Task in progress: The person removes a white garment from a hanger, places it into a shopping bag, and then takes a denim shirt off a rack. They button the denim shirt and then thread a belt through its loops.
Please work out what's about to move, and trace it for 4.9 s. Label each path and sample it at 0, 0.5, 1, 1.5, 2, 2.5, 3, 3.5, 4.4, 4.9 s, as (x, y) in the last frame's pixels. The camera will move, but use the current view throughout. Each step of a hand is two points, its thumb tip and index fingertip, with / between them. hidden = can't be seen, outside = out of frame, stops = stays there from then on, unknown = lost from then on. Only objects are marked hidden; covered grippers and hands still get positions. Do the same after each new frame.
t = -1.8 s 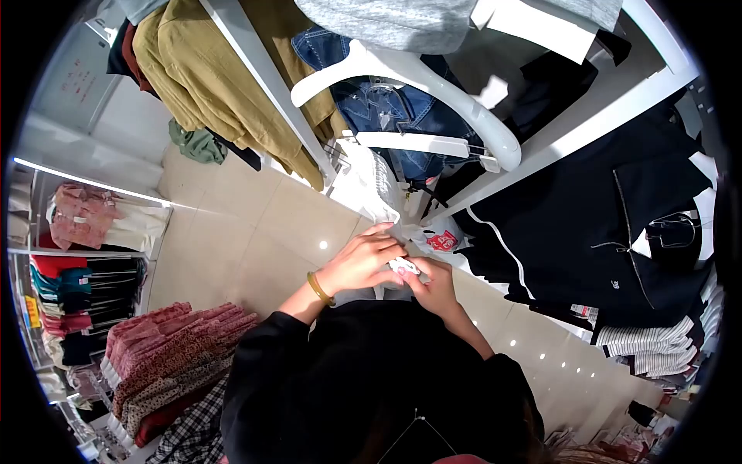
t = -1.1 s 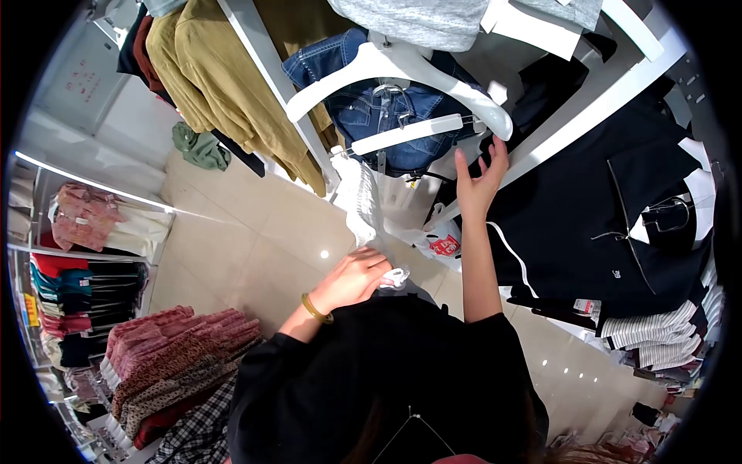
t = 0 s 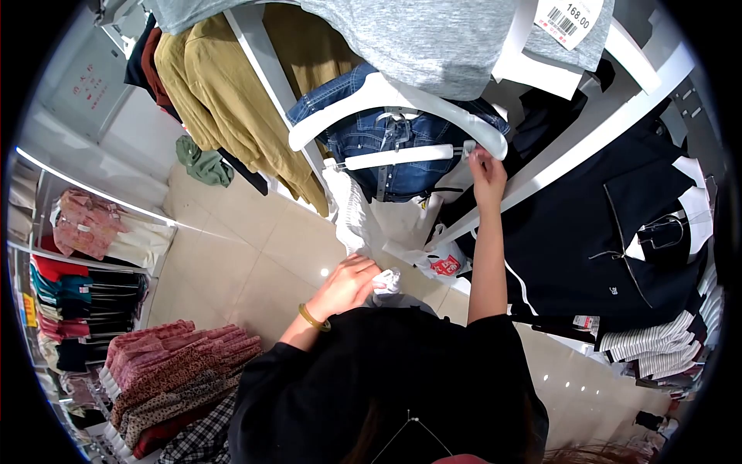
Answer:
white garment with elastic band: (354, 218) (368, 228) (371, 227) (386, 230) (417, 259) (440, 267) (449, 278) (423, 278) (364, 238) (347, 237)
white clip hanger: (400, 157) (389, 186) (384, 189) (411, 185) (431, 174) (431, 174) (431, 174) (420, 177) (406, 160) (392, 193)
left hand: (379, 286)/(377, 278) (419, 274)/(424, 265) (436, 253)/(434, 245) (435, 252)/(427, 239) (400, 228)/(406, 215) (437, 254)/(434, 236) (455, 271)/(455, 262) (422, 290)/(428, 268) (409, 295)/(407, 284) (409, 270)/(408, 258)
right hand: (470, 158)/(474, 151) (451, 225)/(459, 206) (452, 221)/(455, 213) (436, 252)/(441, 227) (464, 270)/(468, 267) (495, 263)/(497, 261) (495, 265)/(499, 259) (482, 177)/(490, 150) (464, 143)/(457, 114) (468, 204)/(470, 183)

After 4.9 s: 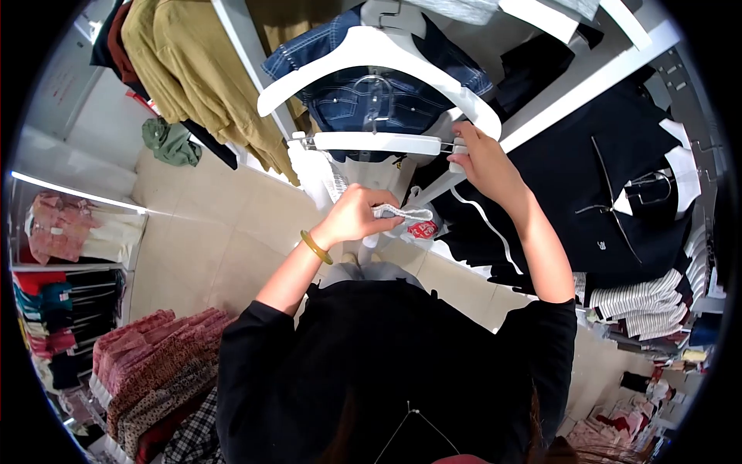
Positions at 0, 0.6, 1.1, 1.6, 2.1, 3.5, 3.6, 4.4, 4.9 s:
white garment with elastic band: (329, 191) (342, 182) (332, 190) (332, 197) (340, 199) (341, 203) (341, 205) (348, 173) (360, 156)
white clip hanger: (377, 143) (393, 150) (372, 157) (369, 161) (372, 163) (364, 165) (363, 166) (374, 125) (366, 109)
left hand: (398, 223)/(396, 211) (412, 218)/(415, 202) (420, 211)/(423, 198) (427, 209)/(429, 193) (433, 210)/(430, 195) (432, 210)/(434, 204) (432, 209)/(432, 202) (413, 195)/(416, 173) (372, 239)/(372, 217)
right hand: (456, 153)/(458, 132) (463, 176)/(479, 172) (453, 175)/(459, 175) (451, 183)/(459, 181) (453, 179)/(461, 179) (446, 185)/(452, 182) (447, 186)/(452, 184) (428, 193)/(432, 177) (425, 205)/(430, 197)

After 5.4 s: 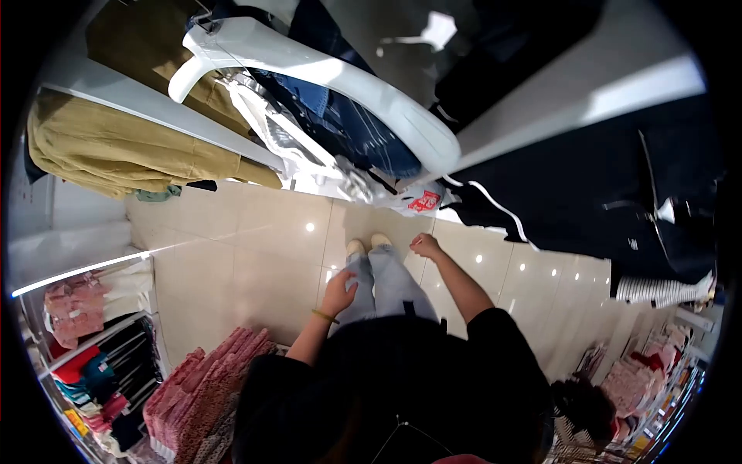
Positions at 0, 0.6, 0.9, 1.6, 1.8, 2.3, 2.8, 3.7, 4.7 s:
white plastic bag with red logo: (424, 201) (421, 201) (406, 213) (427, 274) (431, 284) (476, 342) (429, 291) (414, 317) (449, 225)
blue denim shirt: hidden hidden hidden (441, 270) (430, 278) (412, 282) (413, 289) (362, 311) (317, 291)
black belt: hidden hidden hidden hidden hidden hidden hidden (321, 361) (299, 385)
left hand: (356, 285)/(354, 276) (349, 260)/(349, 256) (354, 265)/(355, 260) (433, 280)/(430, 277) (393, 297)/(392, 291) (412, 279)/(426, 264) (398, 297)/(411, 264) (357, 328)/(372, 278) (292, 351)/(267, 288)
right hand: (408, 247)/(413, 244) (399, 188)/(398, 186) (426, 195)/(425, 200) (462, 288)/(457, 272) (473, 303)/(471, 280) (457, 319)/(459, 300) (450, 282)/(446, 261) (427, 284)/(415, 269) (455, 239)/(457, 234)

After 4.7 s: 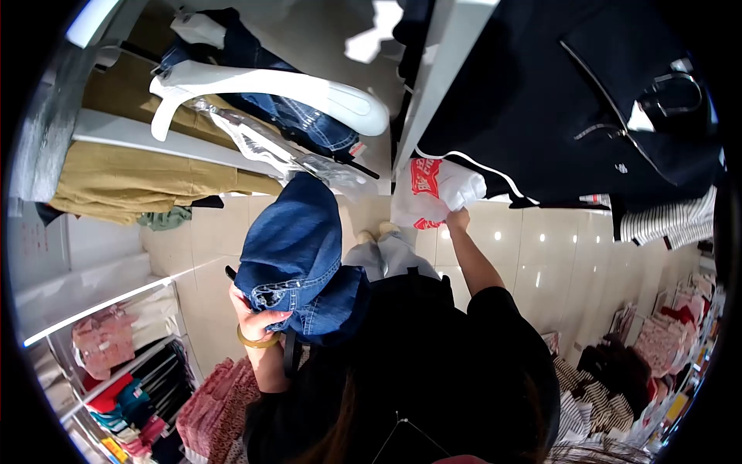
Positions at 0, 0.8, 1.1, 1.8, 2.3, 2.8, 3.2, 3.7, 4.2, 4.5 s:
white plastic bag with red logo: (431, 191) (422, 173) (386, 243) stops
blue denim shirt: (299, 261) (280, 276) (265, 272) (261, 304) (245, 297) (269, 232) (218, 287) (171, 292) (197, 300) (221, 297)
black belt: (291, 351) (289, 361) (283, 360) (274, 373) (336, 378) (210, 347) (240, 313) (219, 376) (220, 354) (233, 356)
left hand: (282, 319)/(255, 263) (270, 315)/(238, 284) (250, 309)/(231, 281) (245, 330)/(248, 310) (238, 351)/(250, 350) (188, 400)/(191, 396) (275, 298)/(229, 277) (190, 322)/(175, 322) (202, 301)/(145, 295) (178, 290)/(175, 290)
right hand: (452, 210)/(454, 205) (425, 187)/(431, 175) (378, 263)/(356, 243) (274, 316)/(267, 303) (294, 241)/(249, 237) (306, 184)/(267, 193) (233, 268)/(253, 252) (145, 237)/(180, 216) (139, 273)/(151, 263) (192, 289)/(171, 261)

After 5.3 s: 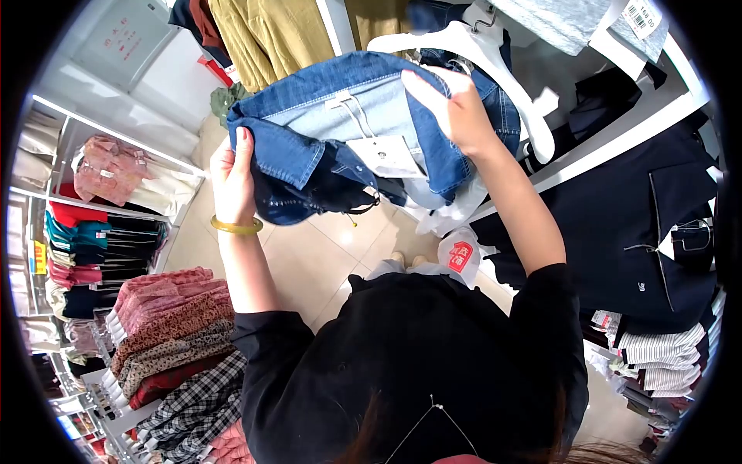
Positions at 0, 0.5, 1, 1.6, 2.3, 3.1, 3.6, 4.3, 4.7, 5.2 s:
white garment with elastic band: (452, 211) (452, 211) (452, 211) (452, 211) (452, 211) (452, 211) (452, 211) (452, 211) (452, 211) (439, 132)
white clip hanger: (446, 106) (446, 106) (446, 106) (446, 106) (446, 106) (446, 106) (446, 106) (446, 106) (446, 106) (466, 129)
blue denim shirt: (354, 133) (360, 136) (340, 185) (302, 200) (290, 194) (309, 139) (355, 79) (368, 78) (383, 108) (374, 94)
black belt: (362, 209) (342, 243) (376, 235) (407, 227) (388, 221) (373, 216) hidden hidden hidden hidden
left hand: (240, 130)/(258, 123) (284, 119)/(267, 118) (247, 181)/(240, 167) (242, 158)/(232, 153) (235, 150)/(229, 152) (254, 69)/(249, 68) (340, 23)/(338, 16) (401, 50)/(393, 41) (390, 67)/(387, 50) (385, 59)/(377, 44)
right hand: (405, 82)/(398, 80) (410, 73)/(406, 66) (399, 182)/(396, 168) (507, 113)/(526, 100) (513, 113)/(533, 101) (524, 130)/(503, 99) (505, 126)/(492, 99) (453, 71)/(449, 62) (417, 93)/(411, 74) (427, 128)/(412, 116)

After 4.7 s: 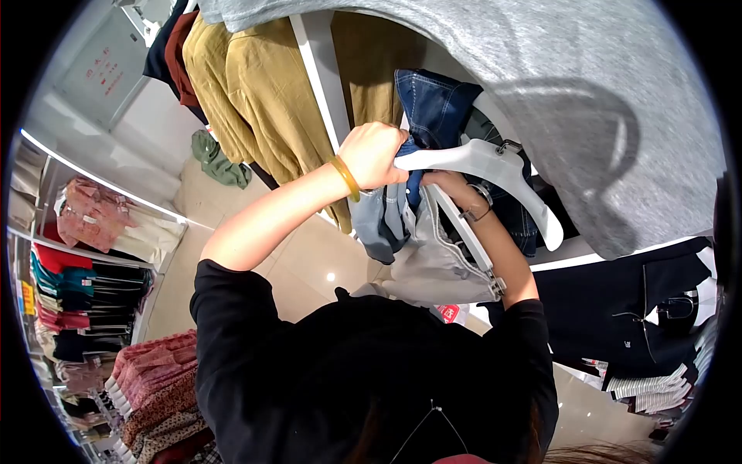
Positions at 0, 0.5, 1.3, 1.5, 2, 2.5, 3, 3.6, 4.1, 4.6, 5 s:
white garment with elastic band: (429, 264) (459, 281) (433, 260) stops
white clip hanger: (460, 226) (481, 261) (465, 221) stops
blue denim shirt: (386, 209) (381, 209) (380, 200) (379, 197) (442, 189) (464, 188) (478, 198) (464, 183) (453, 200) (455, 198) (452, 193)
left hand: (398, 173)/(395, 150) (392, 163)/(384, 145) (398, 180)/(396, 162) (395, 173)/(393, 152) (400, 160)/(420, 136) (391, 129)/(417, 103) (390, 135)/(416, 116) (373, 167)/(371, 145) (416, 224)/(420, 200) (419, 225)/(416, 216) (417, 225)/(416, 223)
right hand: (418, 181)/(412, 157) (431, 229)/(415, 213) (419, 192)/(426, 183) (455, 202)/(464, 195) (506, 228)/(510, 225) (539, 244)/(541, 247) (482, 290)/(499, 283) (471, 255)/(478, 255) (431, 251)/(440, 239) (445, 263)/(460, 243) (435, 238)/(438, 227)

